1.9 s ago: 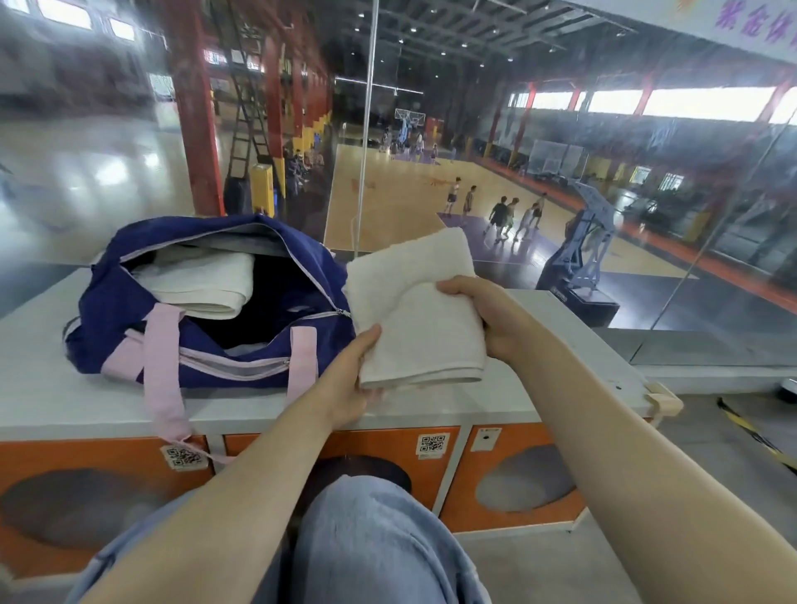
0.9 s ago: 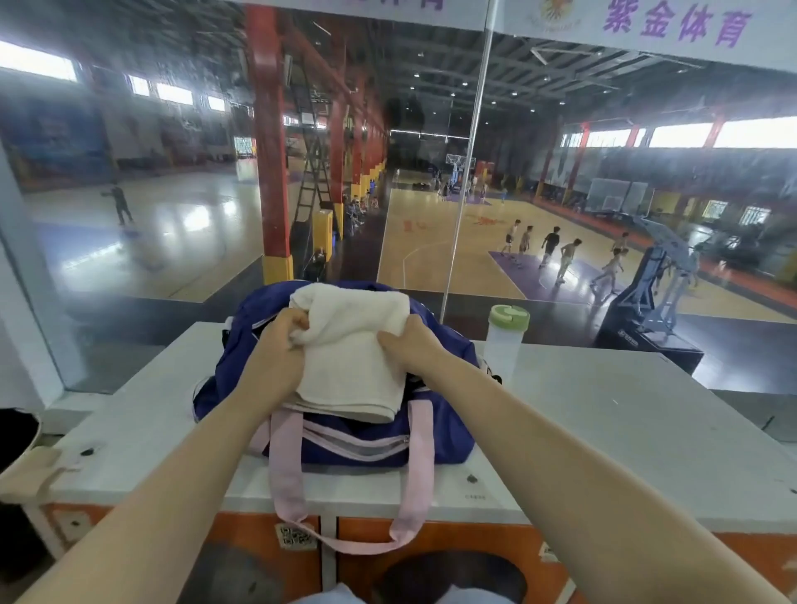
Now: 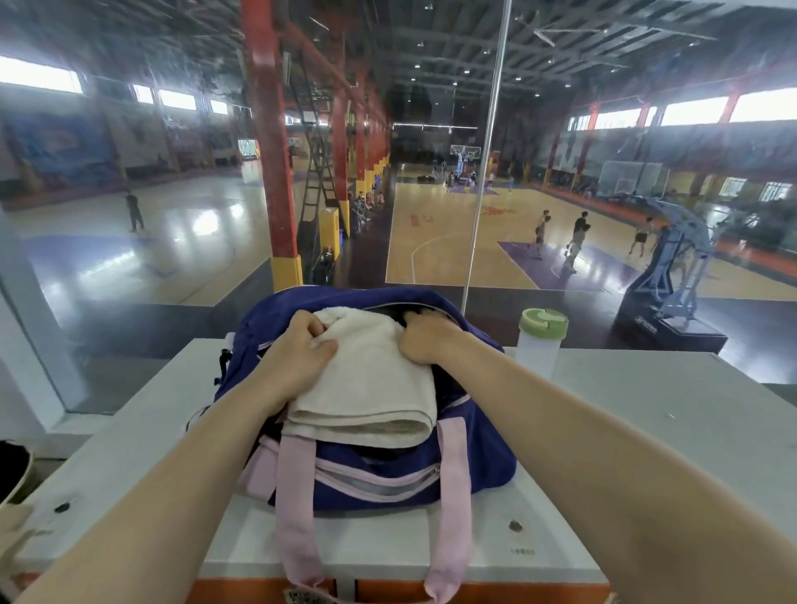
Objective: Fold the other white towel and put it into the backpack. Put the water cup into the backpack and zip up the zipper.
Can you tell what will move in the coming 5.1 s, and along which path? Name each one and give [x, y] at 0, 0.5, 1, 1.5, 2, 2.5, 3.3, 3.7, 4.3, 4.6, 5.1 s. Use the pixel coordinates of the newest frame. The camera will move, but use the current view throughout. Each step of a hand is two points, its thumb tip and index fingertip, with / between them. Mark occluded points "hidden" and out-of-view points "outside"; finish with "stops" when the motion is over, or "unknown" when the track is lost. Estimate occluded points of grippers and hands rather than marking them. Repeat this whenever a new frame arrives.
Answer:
folded white towel: [364, 379] [385, 366] [392, 362] [398, 351] [410, 332] [428, 334] [452, 316] [470, 341] [465, 343] [483, 360] [434, 354]
navy duffel bag with pink straps: [367, 430] [367, 430] [367, 430] [367, 430] [367, 430] [367, 430] [366, 365] [361, 372] [365, 371] [367, 375] [370, 388]
left hand: [334, 336]/[322, 333] [355, 326]/[353, 319] [391, 349]/[333, 237] [388, 293]/[389, 267] [354, 292]/[354, 297] [408, 332]/[393, 290] [480, 356]/[483, 331] [452, 326]/[442, 321] [476, 366]/[475, 348] [467, 361]/[474, 350] [388, 319]/[385, 259]
right hand: [402, 330]/[400, 316] [420, 336]/[419, 331] [415, 323]/[412, 299] [410, 299]/[404, 279] [440, 312]/[438, 294] [446, 304]/[439, 285] [512, 342]/[507, 350] [510, 342]/[508, 343] [509, 352]/[508, 353] [532, 346]/[495, 328] [519, 330]/[539, 300]

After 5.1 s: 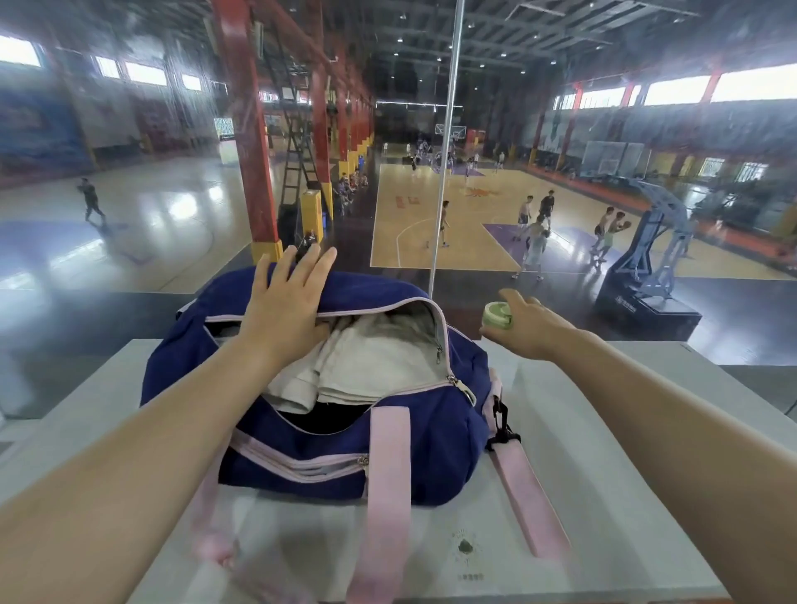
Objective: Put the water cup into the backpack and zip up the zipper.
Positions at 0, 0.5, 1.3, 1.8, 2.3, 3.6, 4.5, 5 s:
navy duffel bag with pink straps: [321, 392] [315, 393] [295, 403] [285, 380] [322, 385] [288, 377] [306, 390] [302, 400]
water cup with green lid: [497, 326] [474, 287] [333, 288] [340, 291] [330, 295] [298, 301] [324, 302] [321, 305]
left hand: [333, 320]/[327, 253] [298, 321]/[327, 313] [293, 334]/[319, 331] [307, 329]/[321, 330] [321, 274]/[329, 285] [302, 253]/[314, 257] [333, 276]/[345, 273] [322, 314]/[341, 305]
right hand: [479, 328]/[502, 294] [458, 263]/[491, 244] [333, 298]/[350, 256] [326, 304]/[353, 285] [327, 317]/[331, 273] [302, 317]/[309, 293] [410, 320]/[412, 320] [401, 324]/[403, 315]

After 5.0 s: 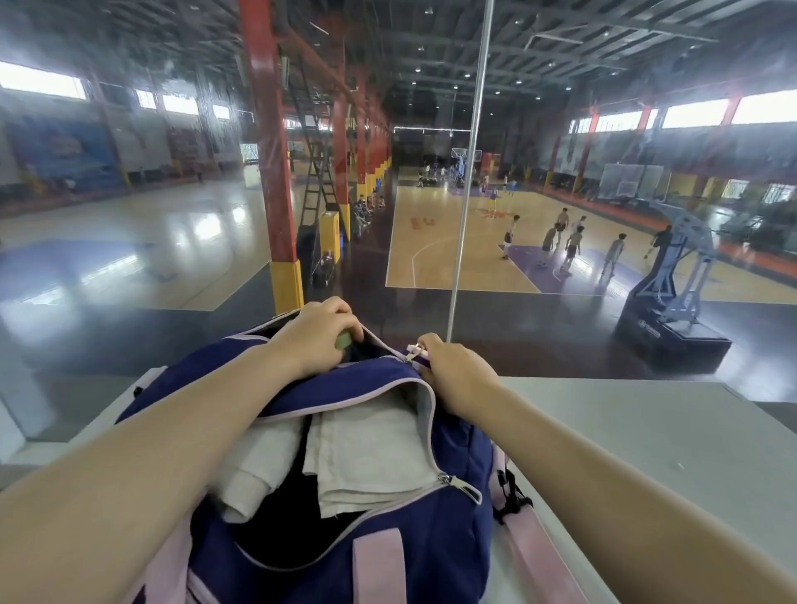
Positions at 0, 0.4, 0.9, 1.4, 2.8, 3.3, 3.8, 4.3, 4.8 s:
navy duffel bag with pink straps: [324, 461] [319, 470] [318, 472] [311, 470] [316, 471] [300, 478] [295, 467] [291, 475] [287, 482]
water cup with green lid: [341, 341] [291, 344] [309, 343] [302, 344] hidden hidden hidden hidden hidden
left hand: [342, 351]/[362, 341] [280, 351]/[308, 337] [314, 342]/[303, 350] [435, 341]/[415, 357] [237, 319]/[238, 307] [374, 425]/[388, 391] [378, 402]/[392, 363] [448, 441]/[425, 438] [446, 448]/[431, 436]
right hand: [423, 363]/[426, 353] [438, 357]/[428, 341] [432, 355]/[436, 351] [433, 351]/[439, 358] [459, 358]/[456, 355] [406, 447]/[440, 400] [477, 419]/[456, 428] [454, 433]/[432, 411] [444, 432]/[428, 418]

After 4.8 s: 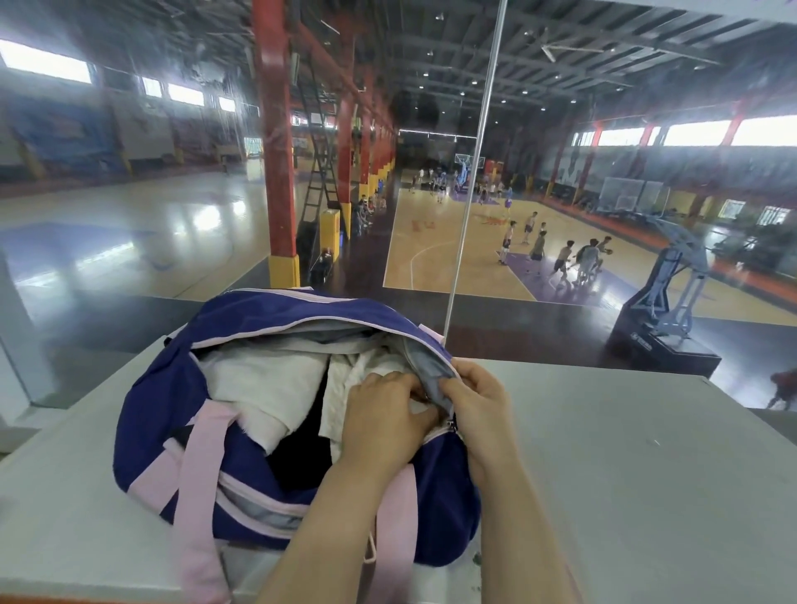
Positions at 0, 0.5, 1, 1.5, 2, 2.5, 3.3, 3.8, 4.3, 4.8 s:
navy duffel bag with pink straps: [299, 423] [302, 421] [300, 419] [299, 427] [314, 428] [308, 428] [308, 435] [310, 434] [311, 435] [317, 427]
left hand: [442, 401]/[428, 395] [431, 397]/[427, 390] [419, 374]/[418, 378] [378, 363]/[375, 363] [279, 345]/[280, 346] [188, 339]/[192, 341] [428, 402]/[438, 398] [466, 461]/[473, 431] [436, 427]/[452, 427] [380, 395]/[393, 393]
right hand: [441, 388]/[428, 373] [436, 408]/[427, 382] [439, 383]/[451, 405] [450, 389]/[447, 402] [330, 343]/[325, 320] [334, 327]/[330, 334] [492, 431]/[478, 414] [465, 451]/[479, 482] [453, 439]/[473, 454] [467, 434]/[494, 443]

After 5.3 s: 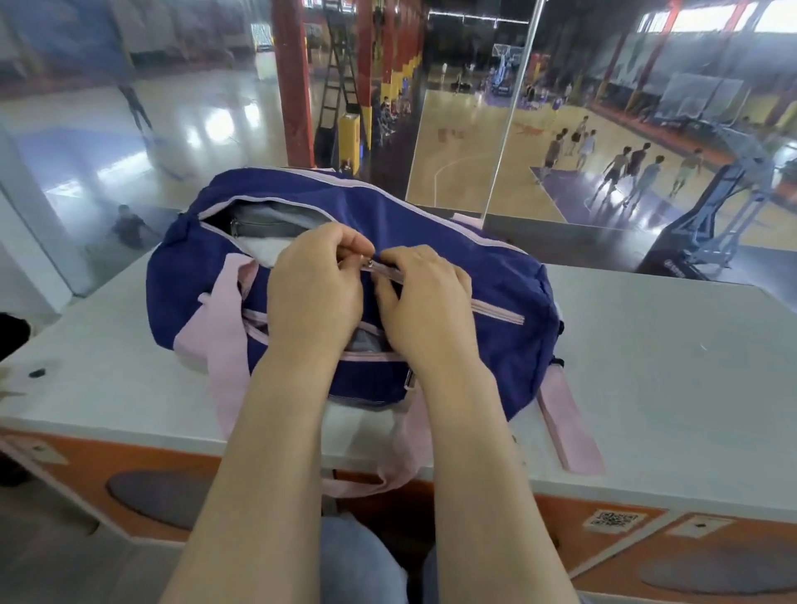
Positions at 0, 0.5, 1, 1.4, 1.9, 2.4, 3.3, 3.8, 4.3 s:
navy duffel bag with pink straps: [355, 293] [365, 287] [391, 292] [370, 295] [397, 300] [400, 301] stops
left hand: [350, 250]/[370, 248] [268, 226]/[292, 223] [222, 259]/[255, 255] [428, 266]/[444, 268] [526, 361]/[499, 338] [514, 360]/[491, 345] [490, 323]/[475, 333] [378, 301]/[359, 298] [309, 297]/[307, 273]
right hand: [382, 268]/[379, 251] [442, 248]/[432, 249] [475, 258]/[465, 253] [528, 283]/[509, 263] [513, 347]/[526, 315] [523, 321]/[533, 305] [510, 326]/[525, 305] [523, 316]/[525, 312] [493, 313]/[513, 309]

